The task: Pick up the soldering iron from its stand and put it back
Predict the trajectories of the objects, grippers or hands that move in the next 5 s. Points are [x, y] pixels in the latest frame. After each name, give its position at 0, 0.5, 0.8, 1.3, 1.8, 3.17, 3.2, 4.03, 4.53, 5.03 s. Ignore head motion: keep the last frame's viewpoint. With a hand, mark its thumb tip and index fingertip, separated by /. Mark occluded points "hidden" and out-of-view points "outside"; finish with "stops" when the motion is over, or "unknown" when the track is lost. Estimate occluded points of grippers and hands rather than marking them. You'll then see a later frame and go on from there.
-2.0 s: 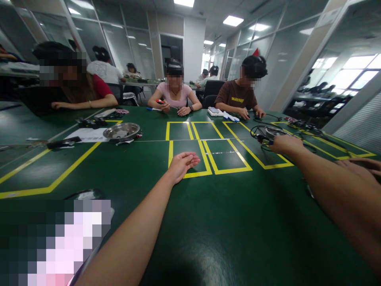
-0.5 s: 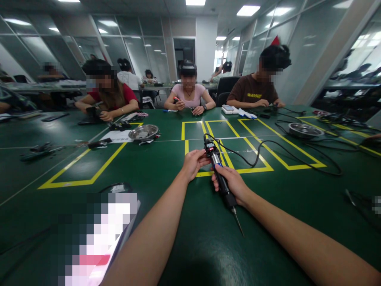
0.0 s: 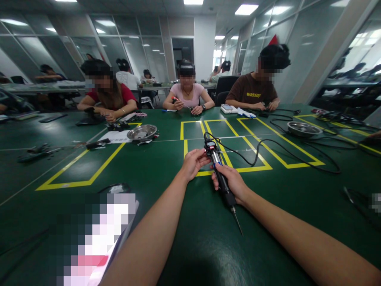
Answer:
black corded soldering iron (electric screwdriver-style tool): [221, 175] [221, 173] [221, 173] [221, 174] [220, 175] [220, 174] [219, 173] [304, 147] [298, 140] [307, 140]
left hand: [205, 151]/[203, 155] [202, 150]/[204, 151] [203, 151]/[204, 152] [205, 150]/[207, 151] [204, 151]/[209, 150] [207, 151]/[210, 150] [207, 151]/[210, 150] [204, 151]/[204, 150] stops
right hand: [217, 165]/[214, 169] [218, 164]/[214, 169] [218, 165]/[214, 169] [218, 165]/[214, 169] [219, 164]/[212, 169] [217, 165]/[212, 169] [216, 165]/[212, 169] [293, 149]/[303, 153] [305, 144]/[305, 148] [303, 144]/[311, 143]

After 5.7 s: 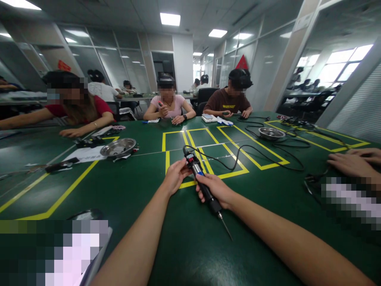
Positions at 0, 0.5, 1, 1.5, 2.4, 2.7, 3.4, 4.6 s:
black corded soldering iron (electric screwdriver-style tool): [204, 184] [206, 187] [205, 185] [206, 186] [206, 185] [207, 185] [261, 158] [258, 150]
left hand: [186, 159]/[189, 162] [187, 162]/[189, 166] [187, 164]/[187, 166] [186, 163]/[190, 164] [188, 165]/[190, 164] [189, 165]/[191, 164] [192, 168]/[191, 163] [188, 162]/[192, 167]
right hand: [198, 175]/[198, 180] [199, 179]/[199, 185] [200, 178]/[200, 184] [202, 178]/[199, 182] [202, 178]/[198, 182] [203, 179]/[199, 182] [252, 157]/[255, 161] [249, 151]/[253, 155]

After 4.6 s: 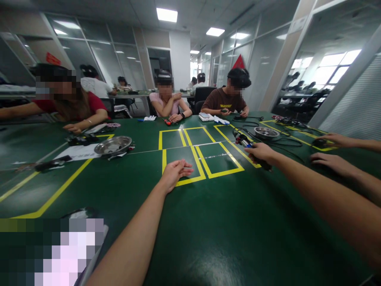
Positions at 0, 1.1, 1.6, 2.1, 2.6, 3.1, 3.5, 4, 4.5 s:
black corded soldering iron (electric screwdriver-style tool): [252, 149] [200, 182] [201, 184] [201, 183] [251, 156] [265, 148] [263, 148] [201, 176] [197, 183]
left hand: [185, 160]/[188, 166] [183, 161]/[186, 163] [184, 163]/[185, 164] [186, 162]/[186, 164] [188, 163]/[185, 163] [187, 162]/[189, 163] [186, 162]/[188, 164] [175, 156]/[181, 161] [182, 160]/[182, 163]
right hand: [244, 150]/[248, 154] [196, 175]/[195, 179] [197, 176]/[194, 180] [197, 177]/[194, 181] [244, 156]/[247, 160] [270, 152]/[269, 150] [261, 153]/[265, 151] [193, 169]/[194, 173] [192, 175]/[191, 179]

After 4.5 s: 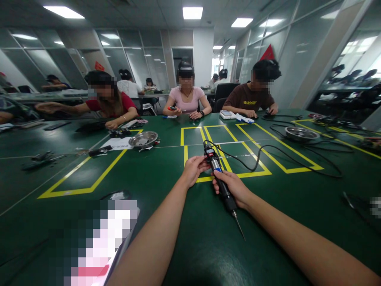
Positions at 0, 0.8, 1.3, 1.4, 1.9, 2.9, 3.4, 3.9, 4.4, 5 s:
black corded soldering iron (electric screwdriver-style tool): [221, 181] [221, 179] [223, 178] [223, 180] [226, 183] [301, 143] [295, 142] [288, 146] [219, 176] [217, 183]
left hand: [205, 156]/[205, 159] [203, 157]/[204, 158] [206, 157]/[206, 158] [206, 157]/[206, 158] [208, 159]/[209, 160] [212, 164]/[211, 160] [214, 164]/[211, 161] [211, 162]/[210, 161] [192, 150]/[197, 156] [204, 155]/[206, 162]
right hand: [215, 172]/[214, 176] [218, 171]/[215, 174] [219, 171]/[215, 174] [219, 171]/[215, 174] [220, 176]/[219, 179] [301, 152]/[305, 150] [303, 151]/[301, 149] [282, 150]/[290, 153] [212, 169]/[211, 173] [212, 175]/[210, 179]

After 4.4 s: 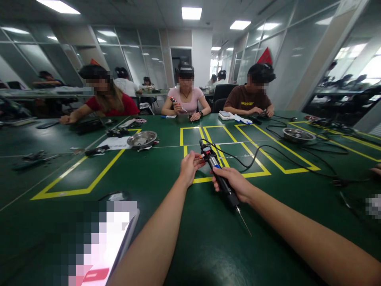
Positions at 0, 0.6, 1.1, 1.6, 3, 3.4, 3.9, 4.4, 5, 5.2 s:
black corded soldering iron (electric screwdriver-style tool): [220, 176] [218, 183] [219, 183] [221, 182] [222, 182] [238, 174] [299, 150] [296, 150] [238, 162] [220, 176]
left hand: [193, 150]/[198, 156] [206, 155]/[207, 162] [205, 154]/[205, 163] [204, 156]/[207, 160] [206, 157]/[208, 161] [208, 156]/[206, 158] [209, 160]/[207, 159] [210, 160]/[208, 159] [205, 156]/[204, 158] [200, 153]/[204, 158]
right hand: [214, 169]/[213, 173] [214, 175]/[212, 179] [215, 174]/[213, 178] [218, 172]/[214, 177] [218, 174]/[213, 178] [231, 168]/[232, 173] [297, 158]/[303, 156] [302, 154]/[304, 155] [232, 156]/[233, 159] [214, 167]/[214, 171]

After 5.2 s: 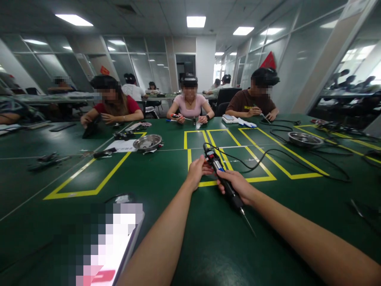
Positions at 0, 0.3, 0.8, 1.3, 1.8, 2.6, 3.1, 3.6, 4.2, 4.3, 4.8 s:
black corded soldering iron (electric screwdriver-style tool): [224, 180] [225, 184] [227, 184] [227, 184] [227, 184] [232, 180] [300, 156] [295, 153] [228, 169] [221, 176] [220, 182]
left hand: [204, 156]/[209, 162] [209, 159]/[210, 167] [210, 159]/[211, 166] [211, 161]/[212, 166] [211, 161]/[211, 166] [215, 162]/[216, 163] [217, 166]/[214, 163] [216, 165]/[215, 164] [202, 155]/[206, 159] [196, 154]/[204, 159] [205, 157]/[205, 162]
right hand: [219, 171]/[219, 175] [220, 176]/[218, 181] [223, 175]/[220, 179] [224, 176]/[220, 179] [225, 177]/[220, 180] [227, 172]/[226, 176] [298, 162]/[303, 160] [299, 160]/[302, 158] [221, 164]/[223, 168] [215, 170]/[216, 174] [216, 174]/[215, 183]

